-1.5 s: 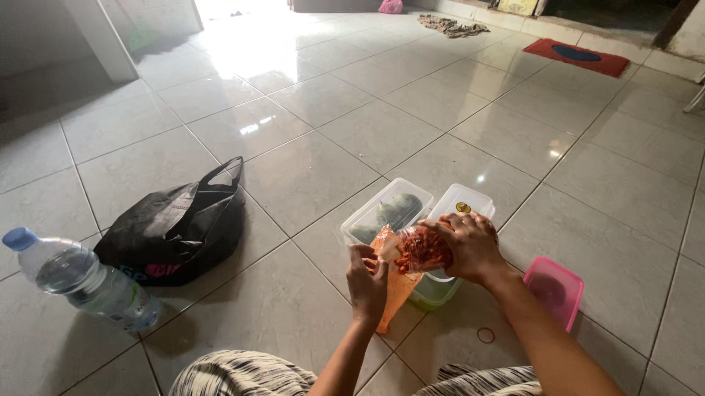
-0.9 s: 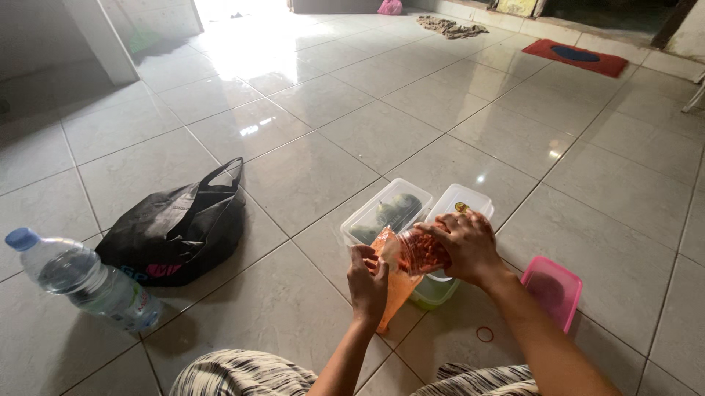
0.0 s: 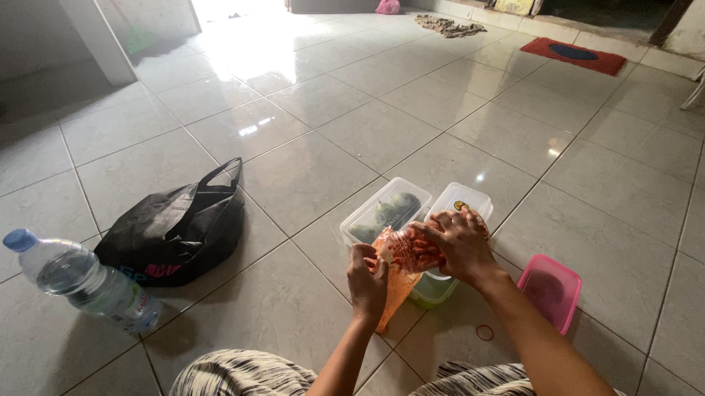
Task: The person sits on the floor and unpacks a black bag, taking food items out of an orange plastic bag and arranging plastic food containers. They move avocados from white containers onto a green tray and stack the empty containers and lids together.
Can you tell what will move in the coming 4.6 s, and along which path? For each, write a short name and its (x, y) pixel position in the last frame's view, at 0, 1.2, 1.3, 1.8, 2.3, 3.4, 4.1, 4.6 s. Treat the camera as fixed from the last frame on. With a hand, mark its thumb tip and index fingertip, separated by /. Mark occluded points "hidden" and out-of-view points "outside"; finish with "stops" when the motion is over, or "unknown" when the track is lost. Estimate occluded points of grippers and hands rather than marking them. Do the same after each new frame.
red chili peppers: (420, 252) (420, 256) (421, 259) (413, 259) (421, 261) (413, 263) (416, 258) (407, 261)
left hand: (383, 258)/(373, 251) (379, 257)/(373, 246) (377, 259)/(380, 248) (379, 258)/(374, 236) (377, 261)/(380, 238) (372, 265)/(368, 241) stops

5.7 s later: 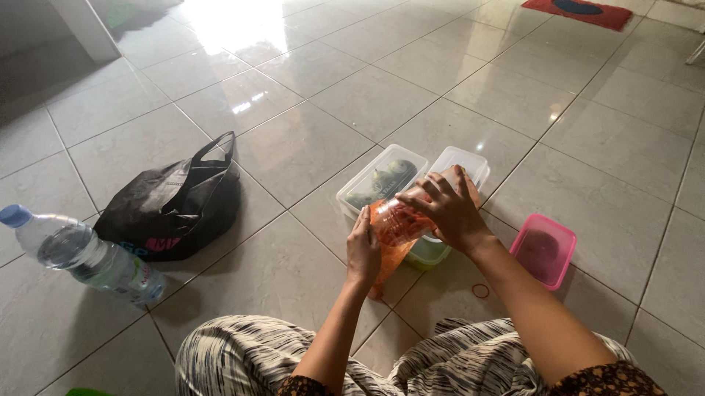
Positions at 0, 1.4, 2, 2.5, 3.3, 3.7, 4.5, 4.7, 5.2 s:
clear round plastic jar: (422, 210) (431, 203) (425, 205) (417, 200) (422, 202) (437, 207) (485, 234) stops
red chili peppers: (401, 224) (400, 223) (390, 240) (385, 251) (380, 241) stops
left hand: (370, 227)/(365, 204) (370, 229)/(366, 207) (369, 229)/(365, 208) (368, 231)/(364, 209) (367, 229)/(363, 208) (367, 228)/(362, 206) (362, 227)/(359, 205) (361, 228)/(359, 206) (350, 242)/(351, 225)
right hand: (415, 221)/(396, 192) (426, 217)/(400, 190) (427, 216)/(390, 197) (418, 226)/(384, 202) (425, 228)/(398, 201) (423, 237)/(453, 187) (457, 241)/(510, 231) (463, 250)/(516, 243) (395, 257)/(400, 237)

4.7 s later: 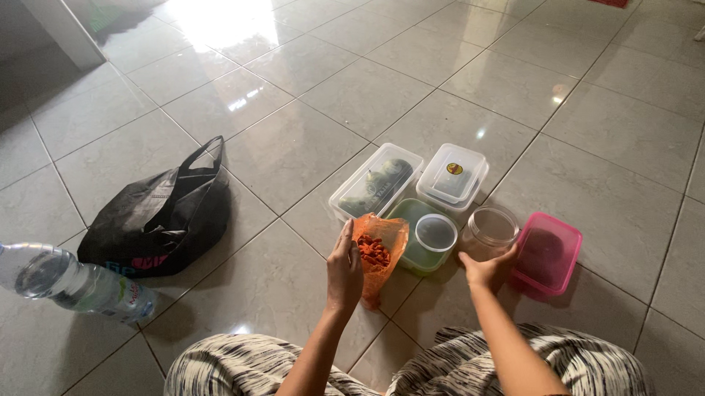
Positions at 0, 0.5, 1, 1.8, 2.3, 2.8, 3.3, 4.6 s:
orange plastic bag: (378, 254) (374, 255) (352, 248) (349, 266) (359, 266) (512, 136) (632, 229) (595, 243)
red chili peppers: (372, 252) (372, 250) (351, 246) (351, 265) (362, 269) (493, 163) (622, 239) (595, 252)
left hand: (352, 242)/(349, 218) (341, 257)/(343, 237) (331, 260)/(328, 250) (310, 257)/(317, 256) (307, 249)/(319, 243) (322, 249)/(331, 242) (334, 251)/(346, 244) (404, 207)/(410, 202)
right hand: (463, 252)/(518, 244) (391, 268)/(395, 245) (380, 253)/(370, 252) (364, 281)/(364, 238) (385, 260)/(380, 246) (563, 163)/(551, 169) (651, 231)/(639, 234) (543, 222)/(543, 212)

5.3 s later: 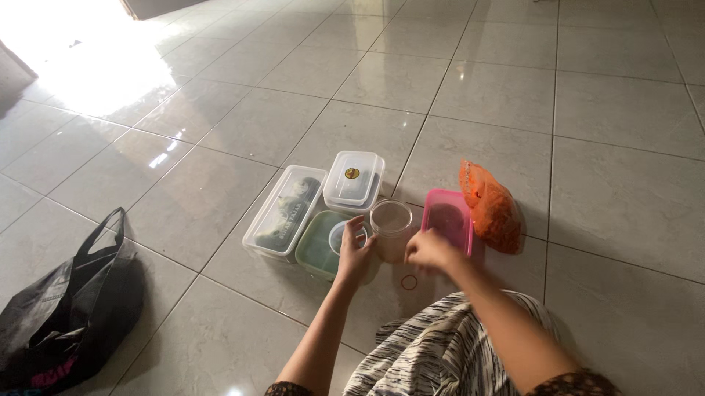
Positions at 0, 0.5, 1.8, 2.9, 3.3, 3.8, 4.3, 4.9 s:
clear round plastic jar: (391, 230) (391, 230) (381, 234) (382, 233) (384, 228) (400, 218) stops
round white jar lid: (346, 236) (347, 241) (378, 219) (379, 215) (384, 205) (395, 202) stops
left hand: (375, 239)/(361, 219) (359, 264)/(334, 228) (408, 237)/(370, 207) (404, 238)/(371, 213) (389, 239)/(372, 217) (275, 282)/(273, 267) (115, 394)/(94, 382) outside
right hand: (414, 257)/(408, 257) (398, 280)/(393, 277) (395, 242)/(367, 202) (367, 237)/(377, 198) (369, 219)/(372, 190) (348, 211)/(343, 177) (159, 347)/(149, 320) outside

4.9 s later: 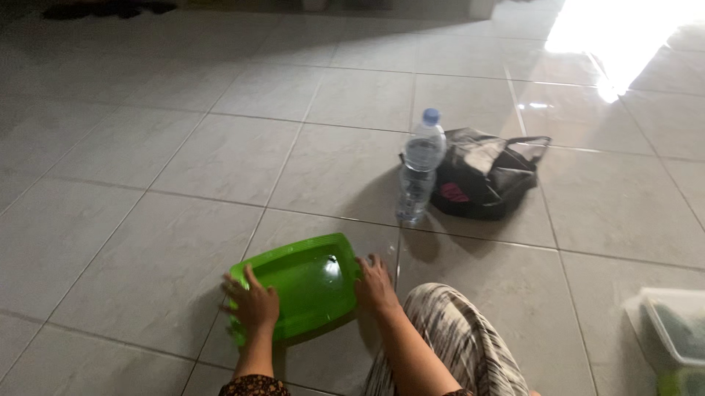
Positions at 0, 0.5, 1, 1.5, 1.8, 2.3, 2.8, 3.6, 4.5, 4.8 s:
green plastic tray: (297, 288) (310, 280) (487, 252) (588, 304) (580, 304) (572, 308) (589, 332) (668, 324) stops
green divided lunch box: (685, 385) (685, 385) (685, 385) (685, 385) (685, 385) (685, 385) outside outside outside outside
translucent square lunch box lid: (687, 383) (687, 383) (687, 383) (687, 383) (687, 383) (687, 383) outside outside outside outside
left hand: (270, 285)/(244, 266) (250, 281)/(234, 276) (409, 217)/(402, 210) (505, 251)/(498, 243) (496, 258)/(489, 253) (491, 264)/(483, 258) (507, 277)/(502, 260) (655, 373)/(657, 368) (663, 380)/(647, 351) (658, 380)/(639, 343)
right hand: (360, 281)/(357, 258) (370, 263)/(379, 255) (573, 262)/(573, 262) (663, 348)/(661, 353) (640, 354)/(646, 359) (635, 364)/(632, 372) outside (681, 393)/outside outside outside

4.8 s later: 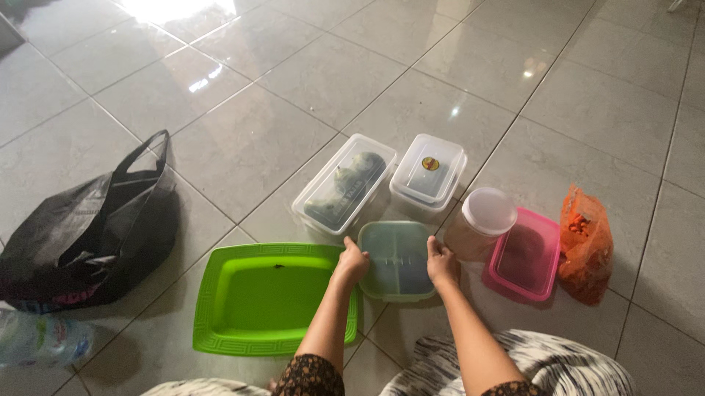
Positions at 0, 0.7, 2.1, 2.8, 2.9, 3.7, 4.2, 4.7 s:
green plastic tray: (273, 299) (273, 299) (273, 299) (273, 299) (273, 299) (271, 294) (283, 293) (291, 292)
green divided lunch box: (397, 261) (397, 267) (398, 274) (404, 295) stops
translucent square lunch box lid: (397, 257) (397, 263) (397, 267) (382, 261) (359, 253) (139, 345) stops
left hand: (365, 256)/(343, 241) (345, 255)/(339, 236) (363, 251)/(349, 268) (335, 233)/(338, 257) (308, 230)/(318, 248) (167, 333)/(182, 338) (211, 301)/(204, 319) (187, 309)/(169, 327)
right hand: (431, 239)/(433, 246) (437, 248)/(444, 253) (435, 233)/(442, 246) (426, 224)/(426, 239) (411, 231)/(407, 243) (308, 329)/(316, 322) (322, 325)/(324, 322) (328, 322)/(328, 319)

